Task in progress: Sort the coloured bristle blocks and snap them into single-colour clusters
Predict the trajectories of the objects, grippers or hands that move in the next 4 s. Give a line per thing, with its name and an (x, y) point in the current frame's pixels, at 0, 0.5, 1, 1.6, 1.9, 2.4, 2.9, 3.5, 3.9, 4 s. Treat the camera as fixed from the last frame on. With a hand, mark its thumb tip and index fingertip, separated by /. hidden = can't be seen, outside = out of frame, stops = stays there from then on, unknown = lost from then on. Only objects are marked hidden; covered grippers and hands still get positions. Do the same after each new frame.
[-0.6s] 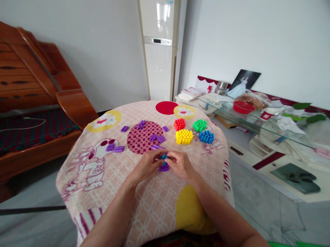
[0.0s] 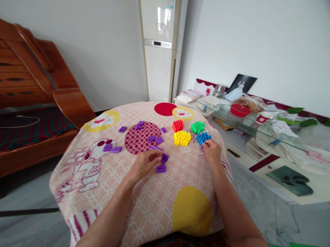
purple bristle block: (107, 148) (107, 148) (107, 148) (107, 148) (107, 148) (107, 148) (107, 148) (115, 148) (119, 148) (121, 148)
purple bristle block: (116, 150) (116, 150) (116, 150) (116, 150) (116, 150) (116, 150) (129, 172) (124, 176) stops
purple bristle block: (163, 130) (163, 130) (163, 130) (162, 131) (156, 146) hidden hidden hidden hidden hidden
left hand: (162, 158)/(163, 154) (155, 151)/(158, 149) (143, 129)/(138, 122) (166, 135)/(165, 131) (159, 150)/(159, 148) (131, 132)/(131, 128) (147, 146)/(150, 142) (119, 148)/(122, 144) (120, 150)/(122, 142) (124, 150)/(122, 142)
right hand: (204, 144)/(203, 144) (195, 152)/(193, 152) (192, 156)/(190, 158) (190, 155)/(189, 159) (191, 156)/(190, 159) (191, 156)/(189, 158) (175, 157)/(170, 151) (192, 157)/(192, 156) stops

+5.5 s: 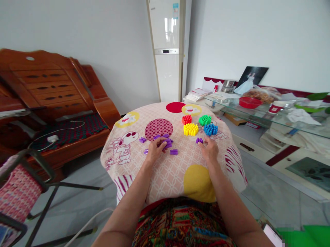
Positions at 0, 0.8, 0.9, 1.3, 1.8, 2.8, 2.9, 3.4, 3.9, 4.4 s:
left hand: (167, 142)/(168, 140) (171, 145)/(171, 143) (169, 144)/(169, 143) (177, 149)/(179, 148) (153, 140)/(156, 136) (157, 141)/(159, 140) (155, 141)/(157, 141) (141, 141)/(144, 137) stops
right hand: (201, 141)/(203, 139) (186, 149)/(183, 147) (187, 149)/(183, 147) (185, 149)/(183, 148) (188, 148)/(187, 148) (185, 152)/(184, 151) (186, 152)/(184, 151) (186, 150)/(185, 151) (183, 151)/(182, 146) (187, 147)/(187, 149)

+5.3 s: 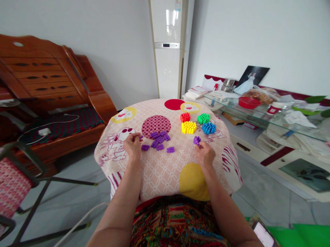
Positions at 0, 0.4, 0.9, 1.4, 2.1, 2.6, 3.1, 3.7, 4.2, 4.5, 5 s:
purple bristle block: hidden hidden hidden (159, 139) (191, 142) (194, 143) hidden hidden hidden hidden hidden
left hand: (137, 139)/(140, 134) (139, 139)/(141, 134) (149, 138)/(150, 135) (161, 141)/(160, 139) (193, 147)/(192, 142) (196, 147)/(195, 141) (170, 137)/(171, 132) (188, 138)/(189, 139) (191, 136)/(190, 137) (189, 137)/(194, 133) (190, 141)/(195, 136)
right hand: (198, 144)/(197, 145) (198, 144)/(199, 145) (203, 143)/(201, 146) stops

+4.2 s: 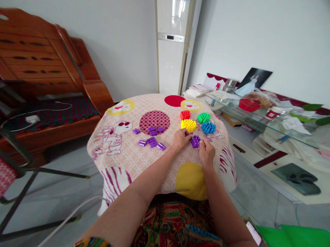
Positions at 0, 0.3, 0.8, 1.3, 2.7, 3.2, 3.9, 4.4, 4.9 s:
purple bristle block: (161, 129) (161, 129) (161, 129) (161, 129) (188, 135) (190, 137) (190, 137) hidden hidden
purple bristle block: hidden hidden hidden (154, 133) (154, 133) (154, 133) (164, 126) (185, 144) (185, 143)
left hand: (191, 135)/(189, 136) (188, 135)/(193, 131) (189, 140)/(193, 135) (182, 135)/(186, 129) (188, 139)/(191, 132) (183, 136)/(186, 128) (164, 126)/(166, 124) (189, 149)/(188, 147) (185, 148)/(188, 144)

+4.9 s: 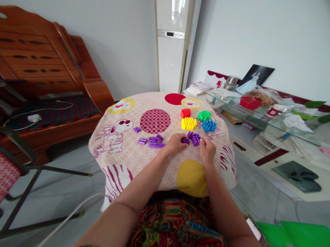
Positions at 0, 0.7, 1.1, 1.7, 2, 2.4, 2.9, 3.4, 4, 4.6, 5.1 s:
purple bristle block: (159, 138) (159, 138) (159, 138) (161, 137) (179, 134) (191, 142) (192, 141) hidden hidden hidden hidden
purple bristle block: (153, 140) (153, 140) (153, 140) (153, 140) (153, 140) (153, 140) (153, 140) (154, 138) (170, 137) (184, 136) (186, 136)
left hand: (186, 146)/(188, 142) (192, 143)/(191, 138) (190, 143)/(190, 135) (157, 139)/(161, 140) (178, 137)/(180, 135) (191, 146)/(194, 142) (191, 145)/(193, 139) (154, 140)/(156, 139) (182, 137)/(183, 137) (186, 141)/(185, 136) (186, 140)/(186, 137)

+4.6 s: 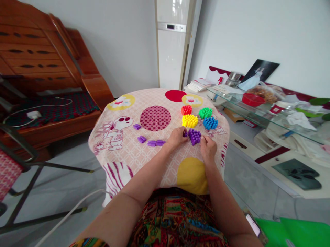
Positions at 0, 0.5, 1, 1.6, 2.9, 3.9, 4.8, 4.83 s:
purple bristle block: (160, 143) (160, 143) (171, 140) (185, 136) hidden hidden hidden hidden
purple bristle block: (152, 143) (152, 143) (152, 143) (152, 143) (154, 143) (185, 135) hidden hidden
left hand: (186, 139)/(186, 133) (186, 137)/(187, 134) (172, 140)/(173, 134) (185, 141)/(185, 138) (153, 147)/(157, 142) (184, 140)/(185, 137) (144, 138)/(142, 137) (146, 138)/(144, 137)

